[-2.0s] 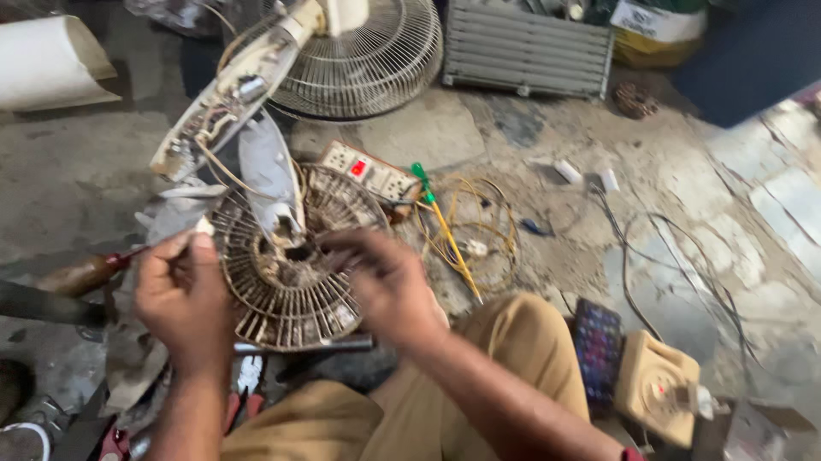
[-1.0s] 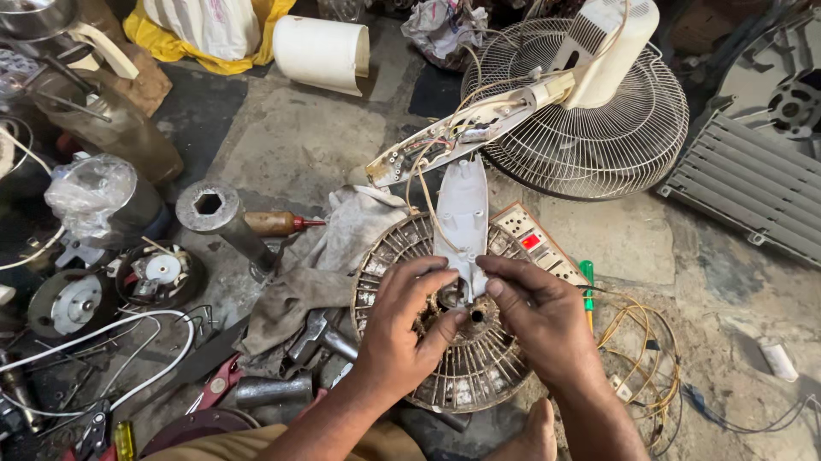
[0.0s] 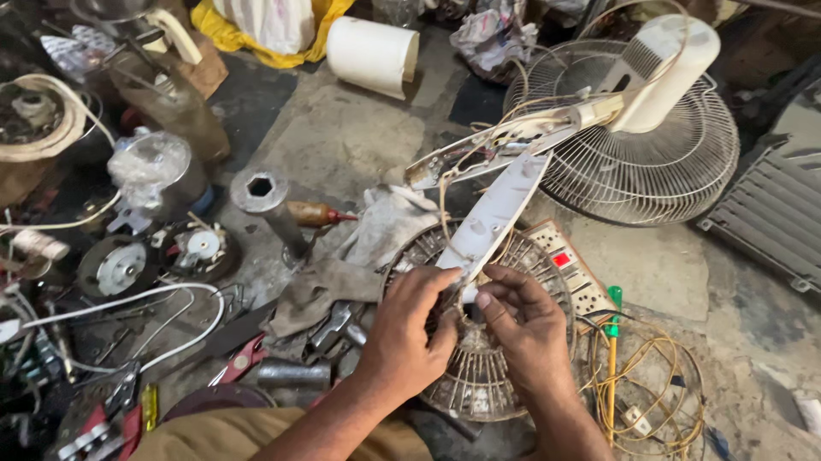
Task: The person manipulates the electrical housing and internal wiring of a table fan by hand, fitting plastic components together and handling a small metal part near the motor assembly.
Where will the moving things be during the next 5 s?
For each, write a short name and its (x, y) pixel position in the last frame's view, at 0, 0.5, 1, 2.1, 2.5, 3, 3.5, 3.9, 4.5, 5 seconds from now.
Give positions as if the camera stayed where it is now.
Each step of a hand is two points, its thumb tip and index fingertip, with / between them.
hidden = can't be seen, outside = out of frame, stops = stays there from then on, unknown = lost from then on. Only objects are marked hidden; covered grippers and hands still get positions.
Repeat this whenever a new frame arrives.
long white plastic fan stand housing: (494, 218) (485, 236) (491, 227) (490, 222) (489, 224) (489, 224) (492, 228) (495, 221) stops
small white plastic piece: (468, 295) (427, 305) (433, 296) (435, 292) (429, 293) (450, 319) (437, 302) (438, 290) stops
left hand: (446, 313)/(451, 269) (431, 313)/(423, 290) (425, 311)/(430, 283) (433, 307)/(430, 277) (438, 305)/(418, 294) (454, 340)/(439, 330) (442, 318)/(429, 291) (430, 314)/(429, 290) (426, 304)/(425, 299) (434, 304)/(433, 283)
right hand: (484, 298)/(487, 272) (476, 304)/(480, 276) (469, 310)/(471, 271) (466, 308)/(465, 269) (468, 308)/(469, 282) (463, 321)/(462, 321) (467, 310)/(465, 271) (459, 308)/(462, 270) (449, 311)/(465, 279) (449, 307)/(467, 282)

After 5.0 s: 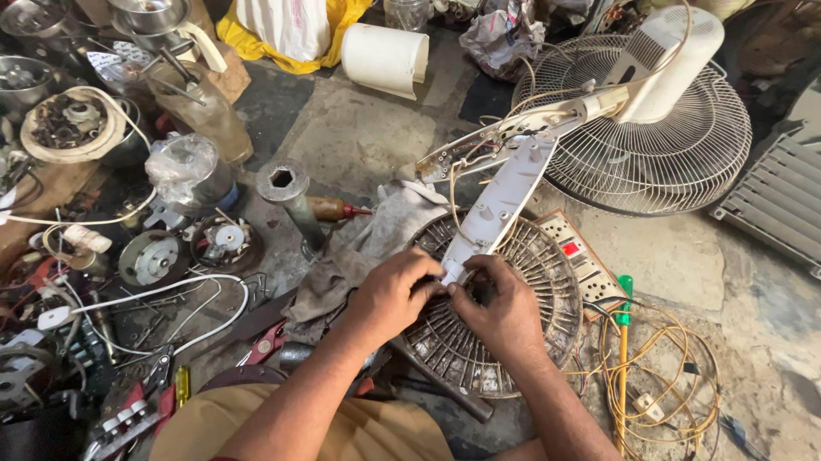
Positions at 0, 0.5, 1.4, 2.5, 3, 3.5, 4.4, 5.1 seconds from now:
left hand: (441, 288)/(439, 267) (440, 288)/(447, 256) (439, 290)/(442, 284) (454, 289)/(445, 254) (464, 295)/(457, 259) (465, 299)/(457, 266) (466, 299)/(457, 256) (462, 297)/(457, 258)
right hand: (455, 290)/(472, 267) (450, 298)/(468, 265) (459, 298)/(461, 279) (490, 284)/(491, 272) (489, 286)/(496, 275) (520, 285)/(521, 282) (475, 288)/(476, 277) (486, 316)/(466, 282)

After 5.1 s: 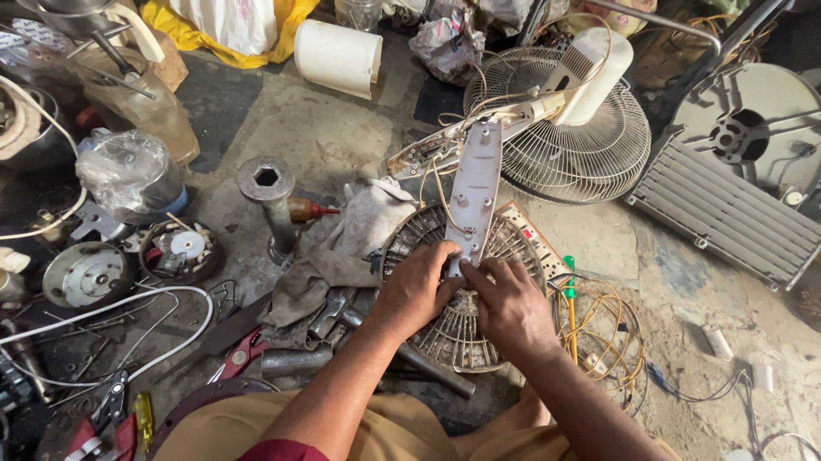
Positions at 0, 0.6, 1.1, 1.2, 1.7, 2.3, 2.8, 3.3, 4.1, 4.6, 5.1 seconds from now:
left hand: (459, 281)/(453, 246) (459, 283)/(452, 249) (462, 283)/(457, 259) (460, 282)/(461, 262) (461, 280)/(459, 267) (455, 281)/(458, 265) (447, 280)/(460, 265) (459, 274)/(462, 253) (460, 278)/(467, 264) (455, 282)/(466, 267) (449, 286)/(465, 271)
right hand: (484, 296)/(464, 267) (466, 269)/(470, 267) (475, 281)/(473, 266) (473, 281)/(472, 266) (469, 276)/(474, 267) (473, 277)/(472, 269) (474, 292)/(473, 273) (472, 295)/(472, 276) (488, 287)/(483, 278) (476, 281)/(477, 280) (476, 288)/(479, 284)

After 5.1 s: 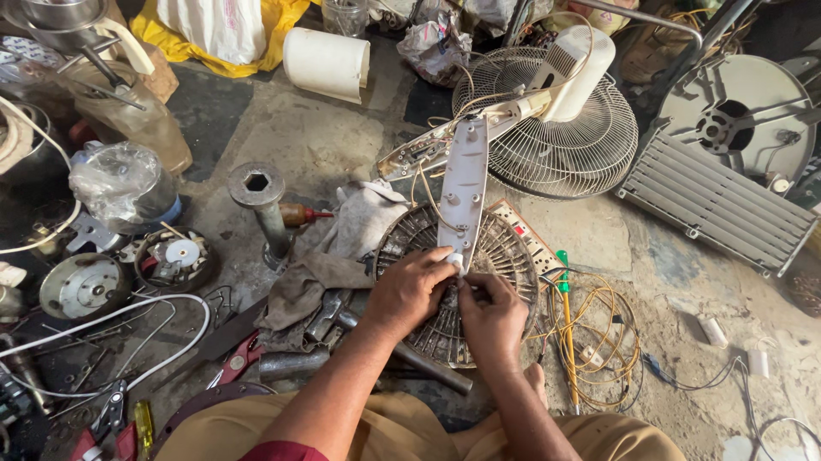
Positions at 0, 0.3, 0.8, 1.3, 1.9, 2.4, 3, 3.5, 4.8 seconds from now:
right hand: (464, 284)/(467, 279) (455, 300)/(457, 294) (458, 309)/(465, 279) (450, 318)/(468, 275) (457, 323)/(464, 268) (460, 319)/(457, 271) (471, 312)/(472, 263) (472, 305)/(462, 262) (479, 307)/(468, 266)

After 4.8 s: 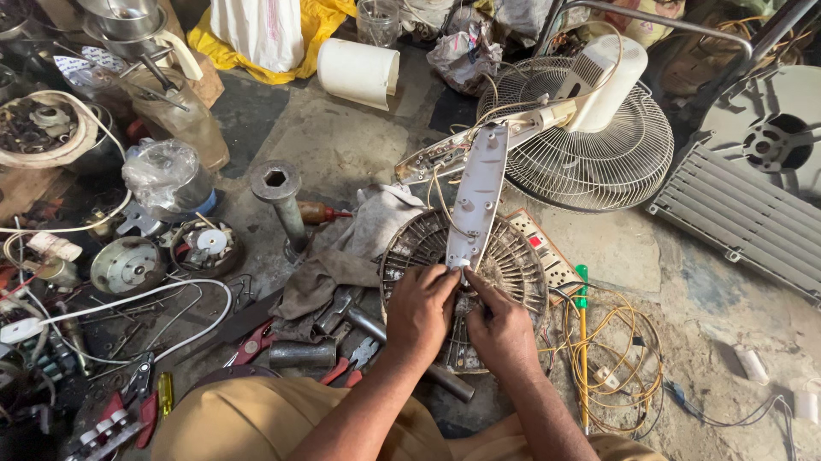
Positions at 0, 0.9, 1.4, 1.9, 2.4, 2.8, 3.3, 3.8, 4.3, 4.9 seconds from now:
left hand: (448, 294)/(454, 271) (435, 309)/(453, 277) (423, 313)/(447, 277) (433, 316)/(449, 273) (429, 306)/(448, 271) (442, 294)/(450, 258) (455, 284)/(462, 261) (445, 288)/(463, 268) (440, 283)/(466, 256) (451, 285)/(469, 268)
right hand: (478, 311)/(469, 269) (478, 309)/(468, 268) (478, 308)/(470, 267) (477, 309)/(469, 266) (475, 308)/(467, 266) (475, 308)/(470, 264) (482, 310)/(498, 257) (480, 311)/(488, 263) stops

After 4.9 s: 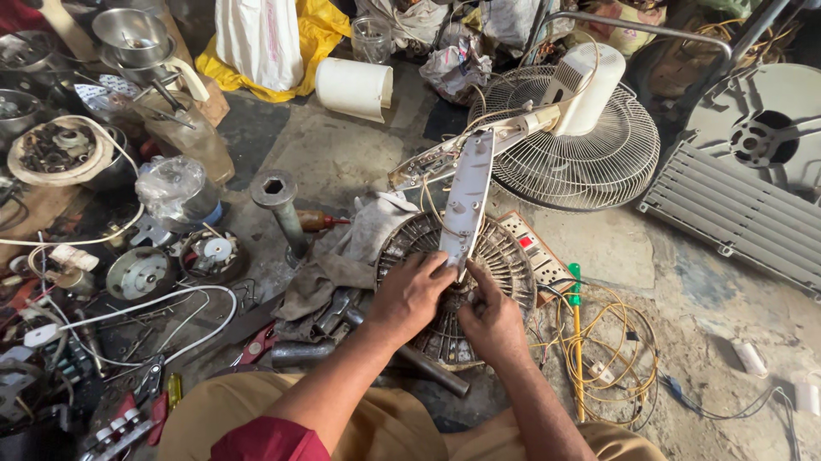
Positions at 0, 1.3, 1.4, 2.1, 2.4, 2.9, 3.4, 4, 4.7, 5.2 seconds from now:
long white plastic fan stand housing: (467, 202) (471, 203) (482, 200) (489, 166) (450, 145) (426, 149) (428, 155) (438, 171) (436, 174) (426, 179)
left hand: (435, 281)/(452, 265) (450, 276)/(466, 245) (474, 269)/(484, 235) (500, 188)/(491, 137) (468, 165)/(450, 124) (442, 172)/(427, 116) (443, 178)/(429, 127) (446, 190)/(438, 146) (440, 192)/(436, 149) (434, 199)/(430, 157)
right hand: (467, 306)/(472, 261) (476, 287)/(486, 256) (491, 278)/(500, 251) (518, 178)/(509, 160) (515, 169)/(502, 164) (508, 222)/(508, 208) (489, 166)/(490, 155) (469, 168)/(464, 163) (465, 173)/(466, 172) (447, 182)/(447, 172)

